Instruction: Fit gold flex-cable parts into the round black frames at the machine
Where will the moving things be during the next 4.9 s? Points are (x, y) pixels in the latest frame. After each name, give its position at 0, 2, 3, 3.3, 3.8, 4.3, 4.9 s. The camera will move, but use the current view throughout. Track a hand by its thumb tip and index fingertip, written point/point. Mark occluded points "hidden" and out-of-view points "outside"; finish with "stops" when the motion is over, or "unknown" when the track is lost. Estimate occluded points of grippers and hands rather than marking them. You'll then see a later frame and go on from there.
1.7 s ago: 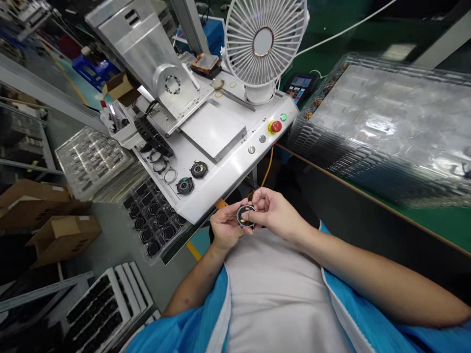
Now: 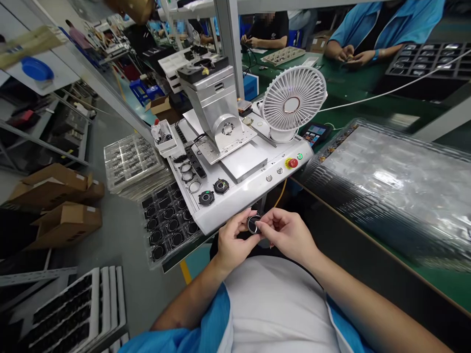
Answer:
round black frame: (202, 68) (202, 68) (275, 191) (280, 229) (282, 236) (285, 219) (289, 181)
round black frame: hidden (172, 196) (164, 193) (166, 122) (213, 73) (212, 82) (190, 59)
left hand: (261, 234)/(251, 209) (175, 196)/(179, 198) (166, 193)/(167, 199) (175, 124)/(169, 132) (213, 66)/(215, 88) (234, 107)/(222, 78) (257, 226)/(257, 220)

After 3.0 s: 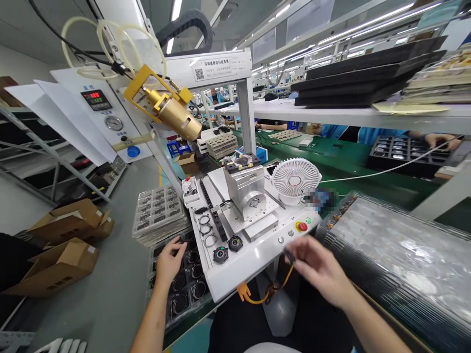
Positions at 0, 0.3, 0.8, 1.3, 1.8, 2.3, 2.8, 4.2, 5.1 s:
round black frame: (290, 255) (300, 305) (302, 316) (303, 292) (303, 244) (297, 299) (295, 308) (276, 311) (282, 309)
round black frame: (183, 240) (207, 188) (240, 158) (238, 163) (229, 152) stops
round part with gold flex cable: outside outside outside outside outside outside outside (290, 283) (289, 272)
left hand: (185, 241)/(184, 247) (216, 193)/(210, 197) (244, 159)/(242, 168) (256, 182)/(247, 162) (274, 294)/(274, 286) (297, 307)/(296, 284) (299, 315)/(295, 293) (277, 321)/(278, 287) (292, 341)/(283, 285)
right hand: (295, 257)/(291, 250) (301, 311)/(300, 305) (304, 323)/(302, 317) (304, 294)/(300, 281) (300, 245)/(303, 219) (293, 330)/(295, 276) outside (291, 257)/(295, 264) (280, 278)/(275, 268)

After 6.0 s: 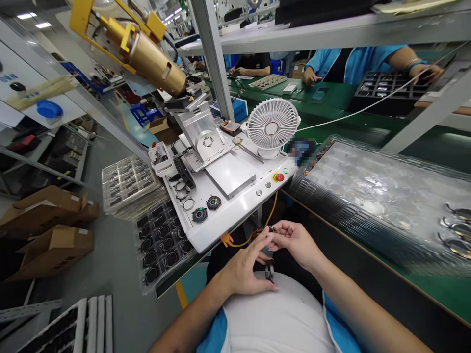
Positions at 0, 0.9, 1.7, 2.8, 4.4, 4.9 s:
round black frame: (269, 272) (252, 252) (251, 250) (238, 239) hidden hidden
round part with gold flex cable: (271, 233) (253, 250) (253, 247) (238, 242) hidden hidden
left hand: (277, 293)/(272, 238) (256, 271)/(246, 239) (256, 270)/(243, 237) (243, 247)/(237, 227) (221, 233)/(213, 219) (146, 235)/(150, 239)
right hand: (266, 234)/(270, 234) (251, 252)/(263, 245) (246, 247)/(260, 241) (254, 185)/(262, 190) unknown

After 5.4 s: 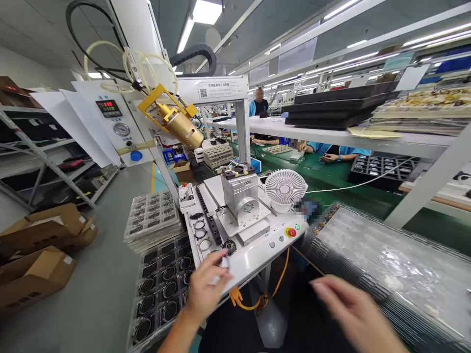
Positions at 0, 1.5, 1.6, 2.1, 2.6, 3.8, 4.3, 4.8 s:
round black frame: (238, 171) (261, 176) (273, 192) (298, 246) (298, 246) hidden hidden (264, 314)
round black frame: (223, 262) (233, 171) (237, 171) (238, 173) (223, 161) stops
round part with gold flex cable: hidden hidden hidden hidden hidden outside (296, 288) (285, 299)
left hand: (227, 273)/(227, 277) (233, 175)/(235, 179) (240, 168)/(239, 176) (249, 189)/(241, 169) (257, 296)/(256, 283) unknown
right hand: (310, 286)/(311, 294) (261, 179)/(264, 173) (275, 198)/(276, 192) (293, 251)/(293, 227) (293, 250)/(295, 228) outside (305, 283)/(295, 270) (272, 295)/(275, 302)

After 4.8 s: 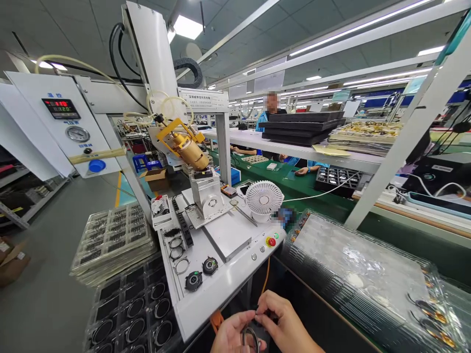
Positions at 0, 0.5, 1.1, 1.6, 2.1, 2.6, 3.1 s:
round black frame: (250, 340) (245, 339) (240, 318) (262, 333) (257, 344) (245, 317) (249, 325)
round part with gold flex cable: (269, 316) (254, 249) (235, 278) (258, 281) (261, 295) (255, 317) (250, 325)
left hand: (244, 346)/(252, 312) outside/(244, 302) (246, 332)/(232, 281) outside/(260, 300) outside/(264, 319) (249, 342)/(242, 302) (252, 352)/(241, 307)
right hand: (257, 315)/(260, 321) (248, 233)/(253, 235) (233, 219)/(234, 216) (257, 280)/(252, 286) (256, 298)/(257, 297) (252, 316)/(261, 320) (249, 327)/(259, 311)

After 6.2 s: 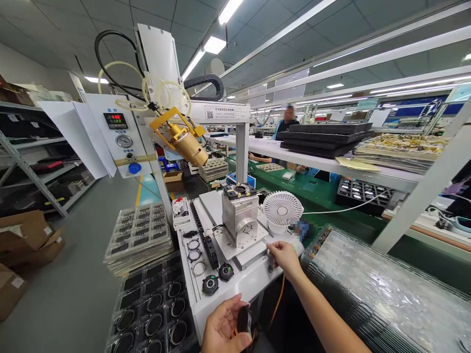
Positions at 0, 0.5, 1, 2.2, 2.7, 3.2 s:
round black frame: (244, 320) (255, 301) (258, 305) hidden hidden hidden
round part with gold flex cable: (244, 320) (255, 301) (258, 305) hidden hidden hidden
left hand: (244, 339)/(238, 298) (258, 319)/(249, 282) (257, 317)/(256, 283) outside/(288, 338) (262, 330)/(265, 318) (150, 295)/(156, 288)
right hand: (263, 239)/(271, 249) (260, 292)/(268, 304) (260, 303)/(264, 313) unknown

